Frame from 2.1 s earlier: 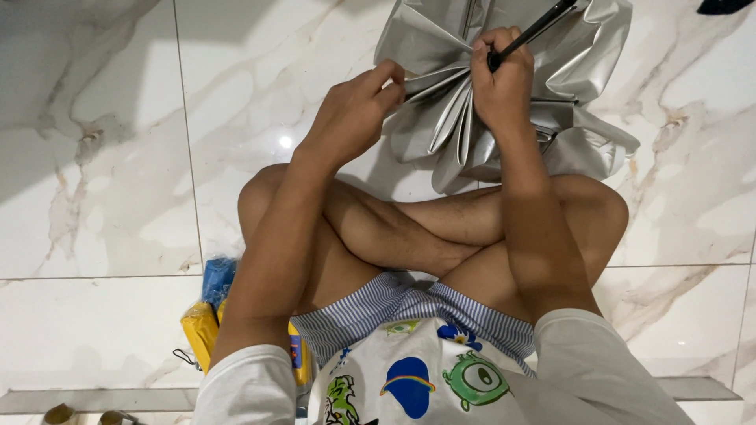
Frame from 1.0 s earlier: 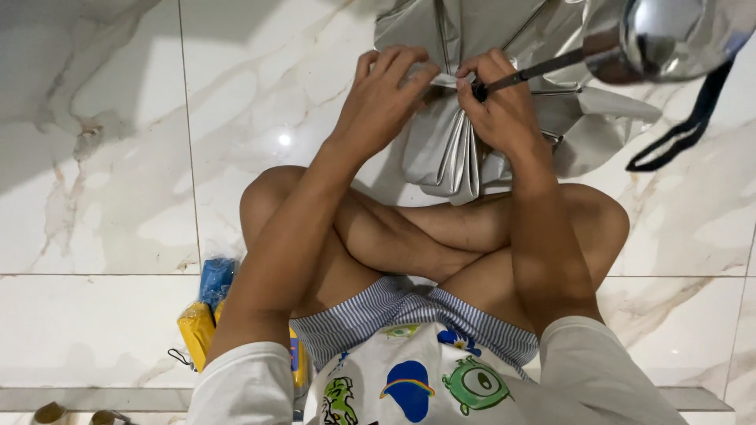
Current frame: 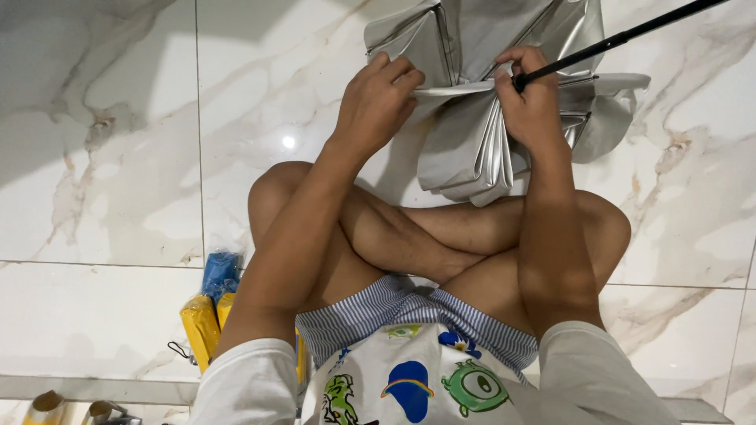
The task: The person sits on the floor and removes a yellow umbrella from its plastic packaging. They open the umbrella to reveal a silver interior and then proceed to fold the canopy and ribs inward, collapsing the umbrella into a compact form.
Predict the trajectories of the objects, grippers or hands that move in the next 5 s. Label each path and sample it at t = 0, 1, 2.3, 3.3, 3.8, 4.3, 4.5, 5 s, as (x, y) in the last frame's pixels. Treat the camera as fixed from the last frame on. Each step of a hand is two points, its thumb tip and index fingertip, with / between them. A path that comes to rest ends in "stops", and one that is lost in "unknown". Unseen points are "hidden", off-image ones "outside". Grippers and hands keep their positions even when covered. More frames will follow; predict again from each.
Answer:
yellow folding umbrella with silver lining: (506, 87) (479, 68) (446, 74) (440, 77) (469, 77) (468, 87) (476, 94) (489, 89)
left hand: (399, 94)/(413, 84) (409, 68)/(400, 72) (408, 98)/(413, 76) (403, 107)/(409, 101) (393, 75)/(399, 60) (412, 98)/(414, 54) (423, 127)/(448, 80) (417, 149)/(455, 93)
right hand: (503, 73)/(499, 64) (476, 91)/(466, 85) (439, 109)/(427, 105) (439, 104)/(429, 101) (468, 86)/(461, 80) (457, 93)/(457, 79) (454, 92)/(455, 68) (469, 70)/(475, 85)

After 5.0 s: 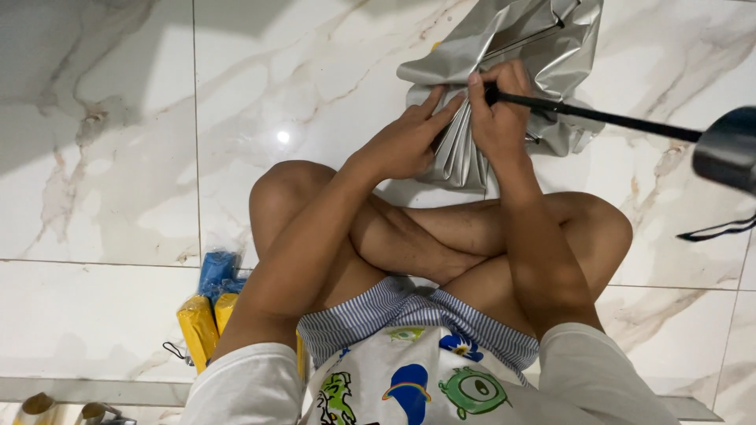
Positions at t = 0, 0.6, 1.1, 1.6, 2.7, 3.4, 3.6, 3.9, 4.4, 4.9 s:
yellow folding umbrella with silver lining: (496, 92) (531, 91) (513, 90) (484, 102) (473, 111) (481, 112) (482, 112) (482, 110) (480, 106) (500, 92)
left hand: (421, 150)/(461, 95) (457, 148)/(459, 136) (459, 164)/(462, 170) (445, 107)/(437, 109) (391, 99)/(427, 53) (428, 126)/(465, 104) (430, 129)/(467, 104) (415, 132)/(466, 107) (433, 122)/(439, 118) (412, 137)/(427, 123)
right hand: (477, 73)/(482, 88) (519, 59)/(525, 76) (482, 71)/(496, 83) (467, 99)/(477, 104) (454, 125)/(467, 123) (452, 129)/(481, 101) (450, 135)/(473, 99) (455, 127)/(474, 103) (461, 101)/(465, 95) (485, 72)/(488, 76)

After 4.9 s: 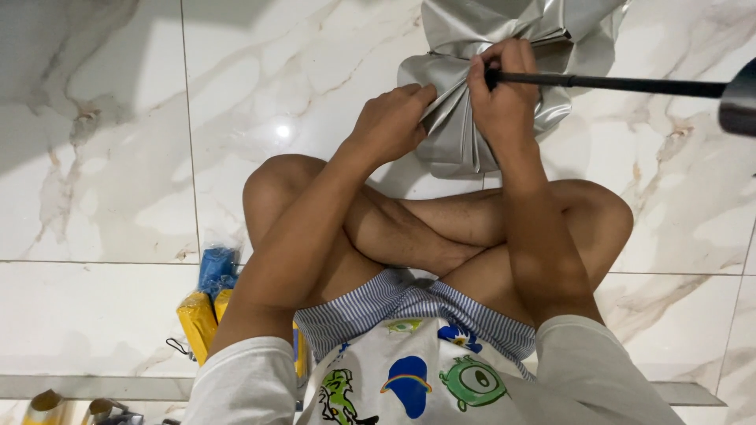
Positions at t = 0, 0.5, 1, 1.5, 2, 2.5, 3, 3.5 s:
yellow folding umbrella with silver lining: (496, 78) (509, 73) (519, 77) (531, 72) (526, 72) (532, 77) (546, 79) (540, 74)
left hand: (407, 128)/(422, 112) (419, 113)/(428, 113) (425, 78)/(419, 79) (436, 88)/(455, 86) (422, 117)/(439, 114) (444, 126)/(440, 128) (446, 129)/(463, 105) (451, 148)/(457, 151)
right hand: (480, 57)/(483, 62) (503, 51)/(507, 54) (516, 45)/(519, 54) (527, 42)/(530, 51) (518, 47)/(524, 55) (517, 57)/(525, 60) (529, 57)/(538, 63) (504, 48)/(529, 60)

